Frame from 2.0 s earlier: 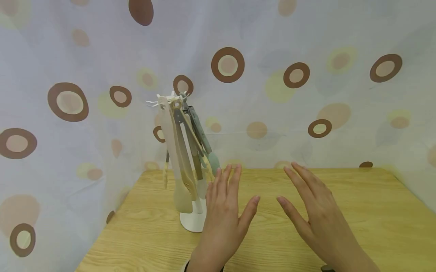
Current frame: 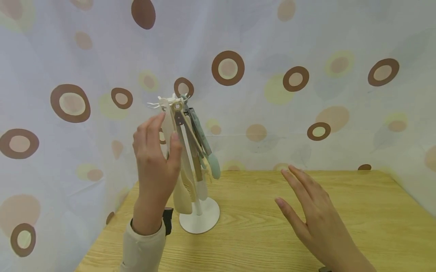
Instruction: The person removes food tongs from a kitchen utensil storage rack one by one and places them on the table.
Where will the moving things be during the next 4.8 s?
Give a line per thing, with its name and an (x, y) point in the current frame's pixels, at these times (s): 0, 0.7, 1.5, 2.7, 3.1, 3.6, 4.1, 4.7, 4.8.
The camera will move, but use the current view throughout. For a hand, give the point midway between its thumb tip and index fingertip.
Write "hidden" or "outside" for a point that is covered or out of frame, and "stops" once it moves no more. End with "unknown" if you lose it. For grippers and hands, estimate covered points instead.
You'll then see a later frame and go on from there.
left hand: (177, 125) (163, 109) (167, 107) stops

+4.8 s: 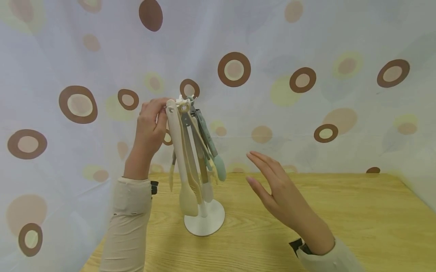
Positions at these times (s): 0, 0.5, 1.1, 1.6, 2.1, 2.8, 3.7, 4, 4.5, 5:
right hand: (251, 166) (236, 159) (224, 154) (220, 148) (217, 142) (215, 137) (212, 136) (212, 138) (215, 137) (216, 134)

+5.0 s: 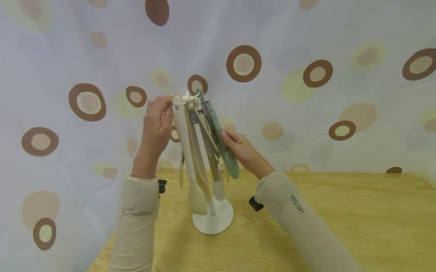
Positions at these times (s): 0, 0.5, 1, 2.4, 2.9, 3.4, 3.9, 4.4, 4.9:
mint green silicone-tipped tongs: (220, 136) (223, 134) (231, 134) (257, 136) (273, 139) (289, 146) (312, 150) (326, 155) (335, 163)
right hand: (225, 132) (228, 131) (235, 131) (259, 131) (276, 134) (292, 143) (314, 148) (325, 154) (334, 159)

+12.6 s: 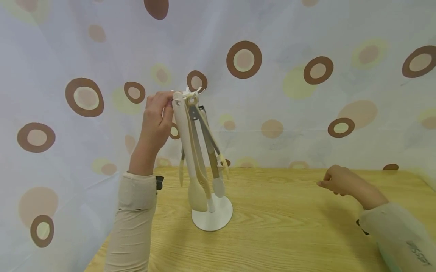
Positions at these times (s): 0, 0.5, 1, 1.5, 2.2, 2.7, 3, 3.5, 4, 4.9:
right hand: (322, 185) (285, 166) (259, 157) (233, 151) (227, 151) (222, 144) (217, 141) (213, 141) (211, 141) (215, 137)

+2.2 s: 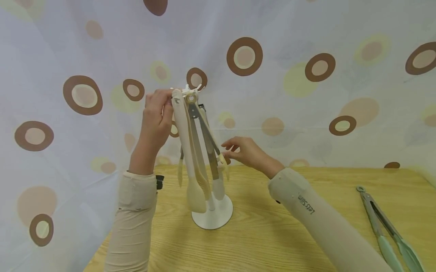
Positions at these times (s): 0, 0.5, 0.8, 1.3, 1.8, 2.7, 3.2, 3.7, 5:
steel tongs with light gray tips: (211, 151) (210, 152) (211, 151) (209, 151) (210, 151) (212, 146) (214, 143) (220, 140) (237, 140)
right hand: (228, 150) (222, 143) (217, 140) (213, 139) (211, 139) (215, 135) (219, 132) (223, 132) (242, 132)

